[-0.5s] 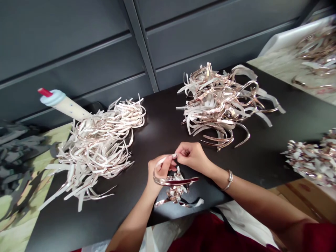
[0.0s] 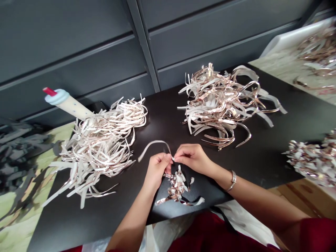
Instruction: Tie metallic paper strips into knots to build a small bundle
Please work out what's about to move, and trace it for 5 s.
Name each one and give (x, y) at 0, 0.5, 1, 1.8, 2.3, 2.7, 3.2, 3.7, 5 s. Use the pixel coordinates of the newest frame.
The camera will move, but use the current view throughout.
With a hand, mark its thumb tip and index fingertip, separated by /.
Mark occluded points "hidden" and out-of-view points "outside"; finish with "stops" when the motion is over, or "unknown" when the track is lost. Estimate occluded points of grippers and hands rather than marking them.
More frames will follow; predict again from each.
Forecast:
rose-gold metallic paper strip: (156, 142) (163, 142) (169, 138) (161, 150) (159, 151) (156, 151) (166, 154) (170, 151) (166, 151)
left hand: (172, 153)/(172, 164) (176, 161)/(176, 166) (167, 158)/(168, 165) (176, 164)/(171, 147) (174, 166)/(171, 154) (172, 164)/(163, 146) (171, 166)/(169, 155) (175, 159)/(174, 164) (170, 153)/(169, 146)
right hand: (173, 158)/(175, 162) (175, 161)/(177, 165) (186, 147)/(177, 150) (172, 160)/(170, 160) (180, 155)/(169, 153) (175, 162)/(161, 159) (189, 150)/(178, 145) (174, 154)/(175, 152) (181, 154)/(168, 144)

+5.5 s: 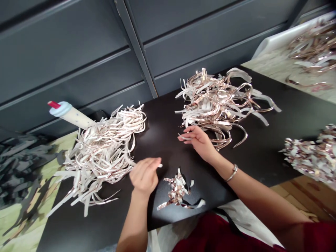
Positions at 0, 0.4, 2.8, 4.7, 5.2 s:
rose-gold metallic paper strip: hidden hidden (192, 139) (149, 143) (155, 149)
left hand: (154, 163)/(160, 158) (121, 154)/(117, 146) (180, 201)/(181, 193) (162, 152)/(164, 148) (163, 151)/(156, 150)
right hand: (188, 144)/(181, 137) (174, 197)/(166, 199) (199, 139)/(196, 135) (190, 148)/(186, 150) (170, 158)/(172, 160)

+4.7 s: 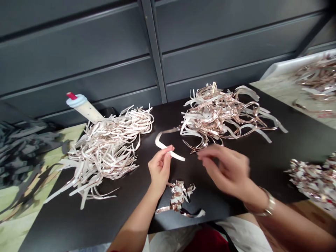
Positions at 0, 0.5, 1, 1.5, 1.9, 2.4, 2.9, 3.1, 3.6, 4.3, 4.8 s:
rose-gold metallic paper strip: (158, 142) (163, 150) (159, 166) (171, 180) (177, 182) (180, 181) (171, 177) (174, 181) (176, 152) (178, 141) (180, 144)
left hand: (170, 153)/(172, 149) (170, 152)/(164, 150) (182, 157)/(182, 159) (181, 158)/(185, 160) (184, 160)/(189, 161) (184, 161)/(188, 162) (182, 157)/(184, 159) (183, 158)/(185, 160) (188, 161)/(183, 167) (182, 162)/(184, 166) (183, 164)/(182, 154)
right hand: (199, 152)/(195, 153) (177, 160)/(178, 163) (185, 156)/(183, 158) (186, 157)/(181, 160) (189, 157)/(186, 163) (186, 157)/(186, 164) (186, 155)/(184, 156) (186, 155)/(187, 158) (184, 158)/(186, 162) (183, 158)/(185, 158) (185, 158)/(182, 161)

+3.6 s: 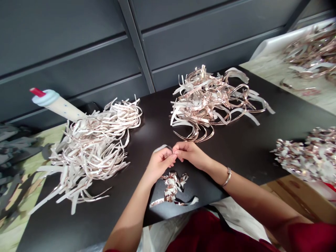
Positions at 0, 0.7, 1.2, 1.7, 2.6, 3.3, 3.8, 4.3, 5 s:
rose-gold metallic paper strip: (164, 146) (166, 134) (169, 138) (163, 141) (160, 147) (163, 150) (168, 152) (164, 151) (162, 152)
left hand: (177, 155)/(173, 161) (172, 156)/(174, 160) (173, 157)/(171, 147) (175, 159)/(168, 140) (168, 162)/(166, 149) (170, 157)/(171, 159) (170, 160)/(175, 158) (168, 158)/(170, 160) (169, 154)/(168, 147)
right hand: (172, 153)/(175, 156) (172, 152)/(174, 152) (174, 152)/(171, 155) (173, 155)/(166, 155) (181, 154)/(168, 148) (187, 140)/(186, 142) (169, 155)/(170, 156) (173, 155)/(166, 150) (177, 158)/(166, 146)

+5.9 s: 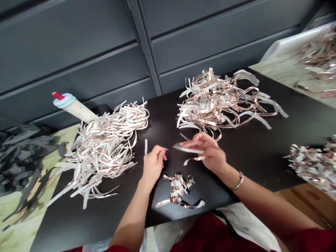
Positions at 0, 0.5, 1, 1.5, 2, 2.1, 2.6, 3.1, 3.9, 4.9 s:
rose-gold metallic paper strip: (152, 151) (130, 141) hidden hidden hidden hidden hidden hidden hidden hidden
rose-gold metallic paper strip: hidden hidden (192, 141) (172, 150) (168, 144) (165, 143) (156, 169) (177, 185) (178, 186) (167, 183)
left hand: (162, 150)/(165, 151) (133, 145)/(134, 142) (146, 144)/(147, 138) (173, 152)/(175, 153) (174, 155)/(170, 154) (175, 155)/(171, 160) (175, 153)/(176, 160) (178, 158)/(181, 164) (180, 159)/(181, 170) (177, 156)/(178, 168)
right hand: (202, 152)/(199, 141) (178, 206)/(163, 189) (201, 144)/(197, 144) (178, 157)/(179, 159) (180, 150)/(179, 152) (182, 154)/(179, 156) (180, 154)/(175, 154) (179, 155)/(178, 159) (181, 155)/(184, 162) (178, 154)/(179, 157)

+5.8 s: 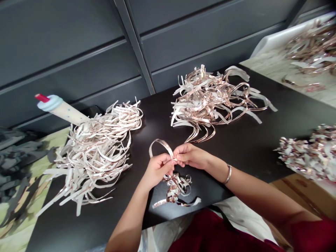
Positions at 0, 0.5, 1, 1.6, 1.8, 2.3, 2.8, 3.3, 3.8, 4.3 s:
rose-gold metallic paper strip: (159, 141) (163, 139) (167, 139) (159, 146) (157, 146) (163, 150) (168, 156) (170, 151) (164, 151) (161, 150)
left hand: (175, 161)/(172, 169) (164, 157)/(166, 165) (170, 162)/(172, 170) (172, 160)/(170, 149) (171, 161)/(166, 147) (169, 167)/(170, 155) (175, 162)/(173, 168) (171, 159)/(175, 161) (168, 156)/(169, 152) (169, 155)/(169, 148)
right hand: (175, 159)/(175, 161) (181, 142)/(174, 149) (177, 149)/(176, 154) (174, 157)/(163, 156) (176, 155)/(164, 152) (186, 151)/(172, 148) (179, 150)/(177, 155) (173, 151)/(172, 154) (172, 155)/(164, 151) (175, 155)/(163, 149)

